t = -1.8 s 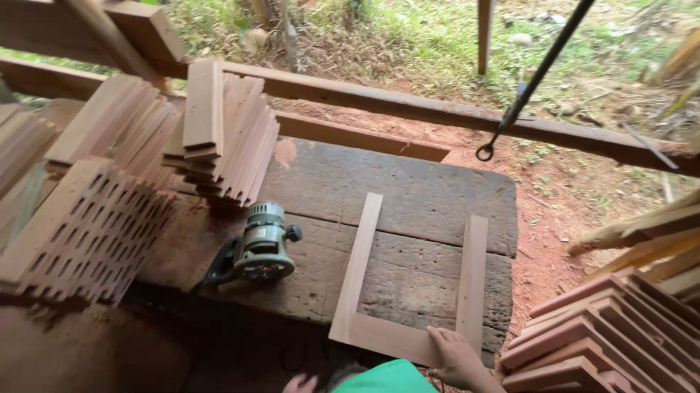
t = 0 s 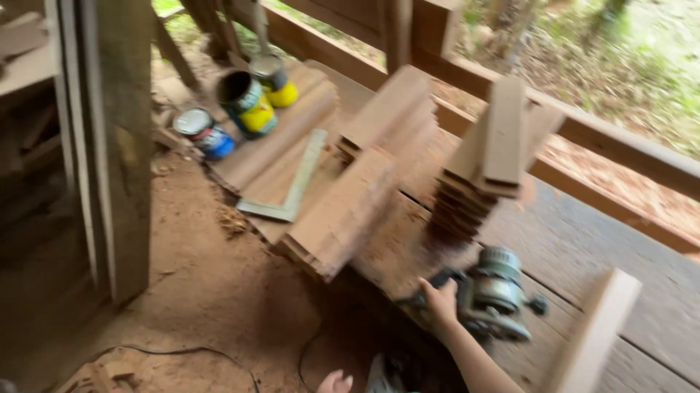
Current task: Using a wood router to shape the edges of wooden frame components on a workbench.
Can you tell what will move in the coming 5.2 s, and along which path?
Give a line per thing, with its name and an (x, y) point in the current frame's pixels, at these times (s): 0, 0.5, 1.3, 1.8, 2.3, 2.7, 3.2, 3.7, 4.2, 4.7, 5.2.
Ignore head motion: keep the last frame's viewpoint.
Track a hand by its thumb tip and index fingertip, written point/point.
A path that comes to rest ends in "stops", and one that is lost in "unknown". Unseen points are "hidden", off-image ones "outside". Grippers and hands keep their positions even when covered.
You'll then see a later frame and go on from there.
green and silver wood router: (494, 295) (501, 290) (470, 299) (440, 324) (490, 374) outside outside (592, 380) (585, 390) outside (593, 373)
U-shaped wooden frame: (591, 338) (591, 338) (591, 338) (591, 338) (591, 338) (591, 338) (591, 338) outside outside outside outside
right hand: (424, 284)/(443, 283) (443, 271)/(446, 282) (445, 358)/(452, 341) outside/(446, 375) outside outside outside outside outside outside outside

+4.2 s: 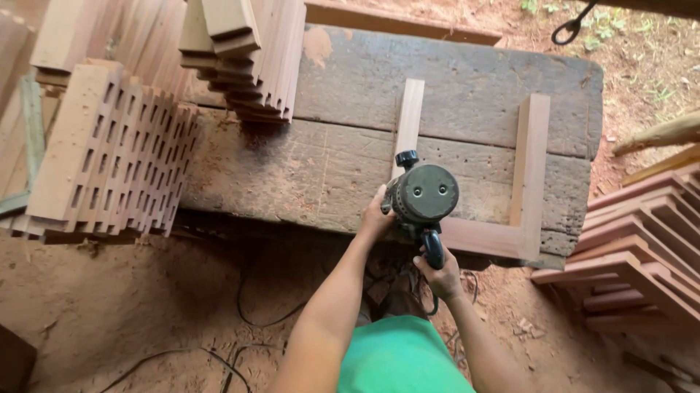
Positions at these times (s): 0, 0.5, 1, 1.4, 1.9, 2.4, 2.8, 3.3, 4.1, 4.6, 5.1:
green and silver wood router: (422, 196) (428, 201) (428, 182) (424, 158) (418, 121) (410, 90) (407, 70) (406, 52) (408, 58) (406, 150) (408, 168)
U-shaped wooden frame: (468, 237) (469, 232) (466, 230) (461, 229) (466, 222) (441, 220) (443, 214) (443, 214) (446, 210) (454, 216) (450, 210)
left hand: (399, 203)/(386, 183) (399, 203)/(388, 185) (385, 187)/(385, 191) (383, 189)/(385, 202) (382, 190)/(381, 187) (383, 189)/(380, 186) (382, 184)/(379, 182) (381, 183)/(379, 180) (377, 182)/(376, 179) (363, 183)/(367, 186) (376, 197)/(368, 193)
right hand: (415, 259)/(422, 251) (417, 262)/(424, 254) (411, 240)/(417, 234) (405, 214)/(411, 207) (403, 176)/(409, 171) (401, 144)/(407, 137) (402, 121)/(406, 113) (404, 101)/(408, 93) (404, 115)/(407, 105) (401, 211)/(402, 198) (416, 234)/(412, 220)

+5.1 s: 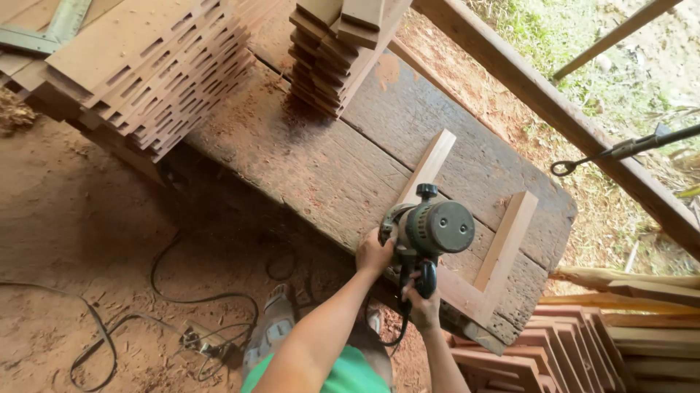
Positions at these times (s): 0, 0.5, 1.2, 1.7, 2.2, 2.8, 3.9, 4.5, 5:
green and silver wood router: (431, 230) (409, 230) (423, 249) (463, 274) (484, 289) (487, 291) (439, 265) (397, 273) (368, 239)
U-shaped wooden frame: (444, 284) (438, 289) (413, 284) (413, 274) (415, 276) (407, 272) (390, 280) (381, 289) (369, 278)
left hand: (392, 241)/(382, 232) (386, 249)/(349, 249) (401, 271)/(389, 276) (439, 294)/(419, 296) (454, 300)/(417, 295) (450, 300)/(404, 293) (433, 335)/(405, 300) (415, 330)/(403, 306) (403, 322)/(387, 298)
right hand: (409, 292)/(412, 277) (407, 299)/(407, 287) (425, 319)/(425, 304) (459, 343)/(458, 330) (476, 353)/(475, 343) (480, 355)/(480, 344) (452, 328)/(447, 314) (412, 328)/(417, 330) (386, 286)/(385, 282)

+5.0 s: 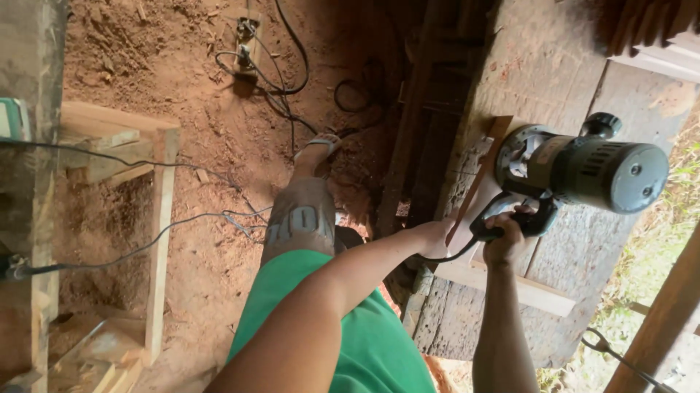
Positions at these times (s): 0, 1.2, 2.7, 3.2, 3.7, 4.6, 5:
green and silver wood router: (577, 174) (502, 286) (528, 327) (535, 332) (509, 333) (489, 316) (506, 322)
U-shaped wooden frame: (481, 196) (482, 219) (507, 244) (505, 233) (501, 237) (502, 231) (499, 240)
left hand: (445, 251)/(455, 226) (470, 249)/(462, 254) (480, 272)/(485, 235) (452, 276)/(497, 258) (455, 268)/(510, 256) (456, 251)/(501, 251) (449, 256)/(494, 243)
right hand: (500, 217)/(505, 214) (436, 323)/(452, 312) (460, 337)/(466, 338) (465, 327)/(473, 331) (446, 318)/(453, 323) (425, 302)/(433, 309) (444, 310)/(450, 316)

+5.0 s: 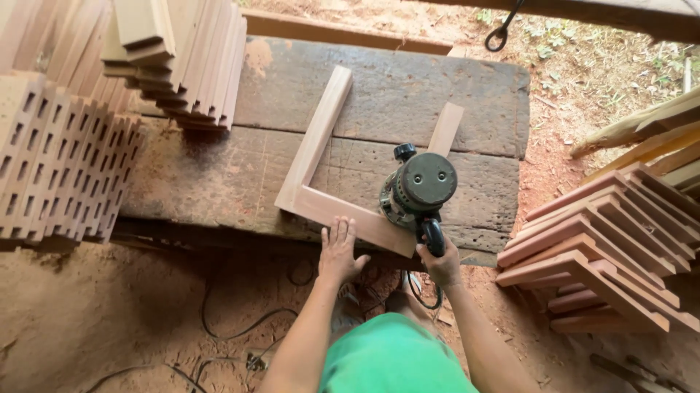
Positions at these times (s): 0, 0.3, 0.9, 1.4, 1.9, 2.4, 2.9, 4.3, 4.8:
green and silver wood router: (419, 189) (421, 172) (448, 119) (453, 108) (443, 141) (431, 179) (424, 210) (475, 83) (493, 85)
left hand: (369, 259)/(352, 222) (375, 226)/(357, 211) (374, 202)/(366, 211) (372, 198)/(365, 209) (372, 200)/(364, 211) (370, 202)/(362, 215) (366, 201)/(361, 192) (362, 204)/(358, 192) (360, 204)/(356, 192)
right hand: (420, 247)/(424, 241) (424, 225)/(429, 219) (441, 174)/(447, 170) (443, 165)/(449, 161) (432, 199)/(437, 195) (419, 236)/(425, 231) (415, 266)/(420, 260) (454, 137)/(457, 134) (470, 137)/(473, 134)

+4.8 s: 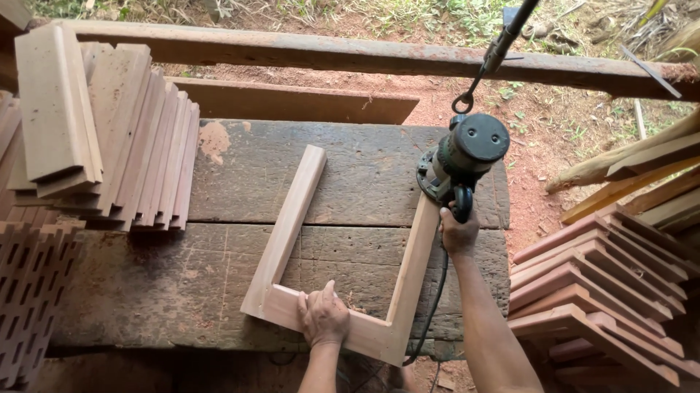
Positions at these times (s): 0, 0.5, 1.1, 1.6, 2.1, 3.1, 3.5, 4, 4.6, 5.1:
green and silver wood router: (464, 156) (466, 184) (453, 276) (433, 369) (438, 315) (429, 169) (431, 147) (431, 152) (435, 267) (444, 319)
left hand: (335, 298)/(330, 281) (337, 300)/(331, 284) (346, 299)/(342, 289) (350, 303)/(344, 313) (347, 305)/(342, 308) (351, 297)/(347, 303) (354, 297)/(350, 302) (352, 295)/(348, 300) (369, 300)/(357, 301) (383, 346)/(386, 295)
right hand: (446, 212)/(449, 208) (445, 242)/(449, 237) (419, 345)/(425, 335) outside (412, 391)/(415, 378) (418, 233)/(421, 225) (421, 208)/(426, 198) (420, 213)/(424, 203) (412, 344)/(417, 329) outside/(420, 381)

